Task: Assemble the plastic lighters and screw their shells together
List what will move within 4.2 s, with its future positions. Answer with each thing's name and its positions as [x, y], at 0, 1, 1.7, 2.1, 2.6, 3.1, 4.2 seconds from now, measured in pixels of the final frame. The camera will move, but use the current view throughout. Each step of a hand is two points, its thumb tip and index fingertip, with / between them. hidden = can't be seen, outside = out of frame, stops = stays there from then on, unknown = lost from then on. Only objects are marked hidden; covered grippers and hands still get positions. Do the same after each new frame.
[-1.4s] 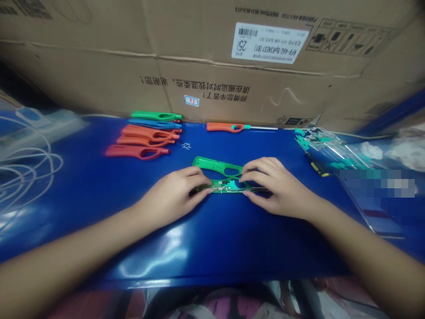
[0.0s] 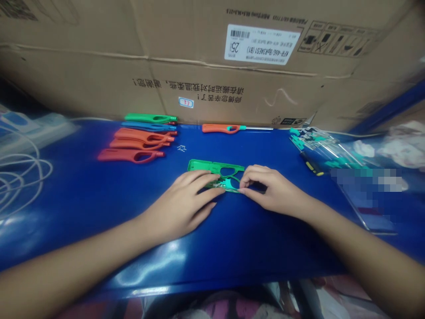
green lighter body with metal wand: [224, 185] [229, 189] [228, 193] [228, 195] [227, 195] [226, 194] [226, 190]
green lighter shell half: [216, 168] [227, 168] [223, 179] [227, 185] [226, 190] stops
teal lighter collar: hidden hidden hidden hidden hidden [300, 192] [292, 177]
left hand: [212, 203]/[226, 192] [212, 204]/[229, 192] [207, 190]/[218, 169] [213, 197]/[218, 178] [212, 200]/[217, 185] [211, 202]/[216, 187] [214, 199]/[216, 195]
right hand: [242, 189]/[244, 192] [248, 179]/[248, 178] [246, 173]/[246, 173] [241, 194]/[234, 173] [239, 201]/[235, 185] [237, 199]/[232, 184] [239, 193]/[235, 176]

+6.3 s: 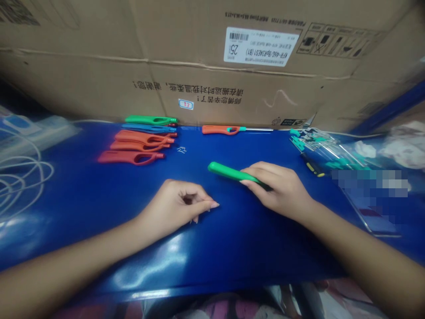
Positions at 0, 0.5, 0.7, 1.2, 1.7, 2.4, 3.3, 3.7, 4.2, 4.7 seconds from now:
green lighter body with metal wand: [238, 176] [249, 161] [246, 166] [228, 185] [226, 183] [207, 176] [216, 190] [213, 197] [218, 190] [218, 184]
green lighter shell half: [236, 174] [246, 158] [243, 163] [224, 183] [224, 182] [206, 175] [214, 189] [210, 196] [215, 188] [215, 182]
teal lighter collar: hidden hidden hidden [306, 197] [284, 180] [262, 163] [243, 184] [238, 191] [248, 182] [251, 178]
left hand: [218, 204]/[213, 209] [172, 255]/[176, 256] unknown
right hand: [244, 183]/[240, 177] [253, 165]/[251, 163] [250, 169]/[247, 168] [234, 192]/[231, 183] [240, 187]/[244, 184] [261, 169]/[258, 161] [243, 188]/[240, 184] [242, 194]/[236, 188] [248, 183]/[245, 183] [249, 182]/[246, 176]

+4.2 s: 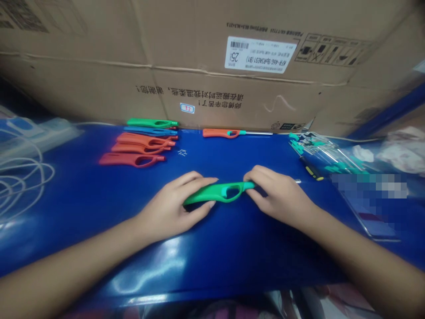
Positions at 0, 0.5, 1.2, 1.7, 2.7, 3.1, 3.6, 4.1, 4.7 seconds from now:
green lighter body with metal wand: [218, 193] [218, 187] [227, 184] [228, 184] [232, 188] [234, 193] stops
green lighter shell half: [215, 191] [215, 185] [224, 183] [225, 183] [229, 187] [231, 192] stops
teal lighter collar: [248, 185] [251, 181] [254, 178] [254, 177] [261, 184] [261, 187] stops
black and yellow screwdriver: [310, 171] [310, 171] [310, 171] [310, 171] [310, 171] [310, 171] [292, 160] [280, 154] [273, 151]
small teal plastic part: hidden hidden hidden hidden [298, 143] [260, 165] [281, 155] hidden hidden
left hand: [211, 203]/[219, 182] [210, 197]/[213, 181] [205, 190]/[212, 181] [207, 195]/[212, 181] [209, 197]/[216, 184] [209, 202]/[218, 187] [210, 202]/[217, 188] [211, 204]/[218, 190] [210, 205]/[218, 190]
right hand: [247, 186]/[245, 186] [249, 185]/[246, 180] [256, 182]/[254, 176] [303, 169]/[306, 164] [296, 148]/[297, 150] [261, 166]/[259, 168] [282, 162]/[283, 150] [281, 154]/[281, 155] [271, 153]/[270, 152]

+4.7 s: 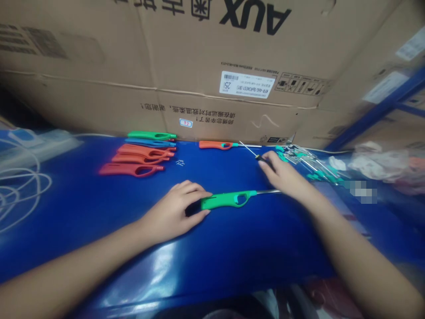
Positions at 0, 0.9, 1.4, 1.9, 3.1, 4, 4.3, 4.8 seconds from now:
black and yellow screwdriver: [262, 160] [213, 175] [212, 177] [232, 182] [246, 177] [246, 180] [249, 184] [250, 183]
small silver screw: hidden [179, 165] [179, 168] [193, 184] [210, 204] stops
left hand: [207, 211]/[215, 196] [209, 218]/[215, 203] [208, 218]/[215, 203] [208, 216]/[216, 202] [216, 217]/[218, 202] [211, 211]/[214, 210] stops
right hand: [260, 163]/[259, 162] [214, 180]/[213, 177] [214, 182]/[213, 178] [233, 184]/[230, 181] [255, 158]/[249, 172] [254, 160]/[249, 173] [257, 170]/[250, 176] [251, 171]/[256, 156]

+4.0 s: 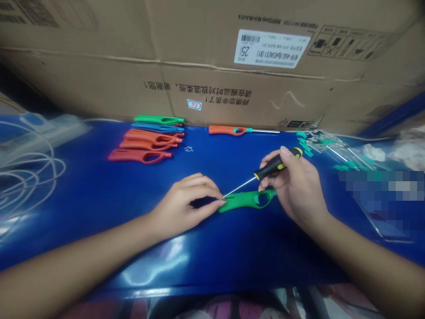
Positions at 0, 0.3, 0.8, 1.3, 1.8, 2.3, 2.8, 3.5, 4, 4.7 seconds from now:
black and yellow screwdriver: [266, 170] [271, 176] [272, 174] [267, 167] [271, 169] [271, 172] [269, 177] [267, 184] [266, 184] [250, 174]
right hand: [279, 146]/[269, 162] [283, 159]/[272, 166] [276, 161]/[282, 142] [266, 169]/[291, 134] [265, 176]/[299, 143] [262, 183]/[292, 148] [257, 188]/[287, 153] [257, 192]/[294, 166] [255, 193]/[286, 165] [243, 186]/[245, 144]

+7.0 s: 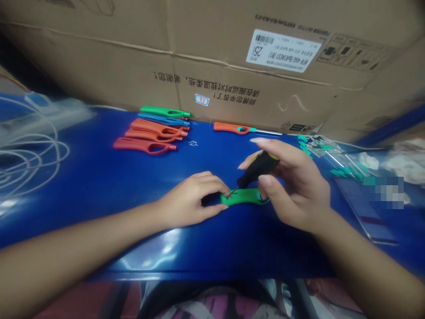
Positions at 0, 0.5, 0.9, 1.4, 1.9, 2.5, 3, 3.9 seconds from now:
black and yellow screwdriver: [254, 170] [261, 177] [263, 181] [258, 171] [262, 171] [256, 172] [256, 173] [262, 177]
right hand: [259, 179]/[259, 136] [261, 184]/[261, 153] [269, 184]/[269, 151] [276, 169]/[265, 134] [251, 183]/[260, 151] [270, 171]/[256, 139] [258, 182]/[255, 149] [263, 176]/[259, 151]

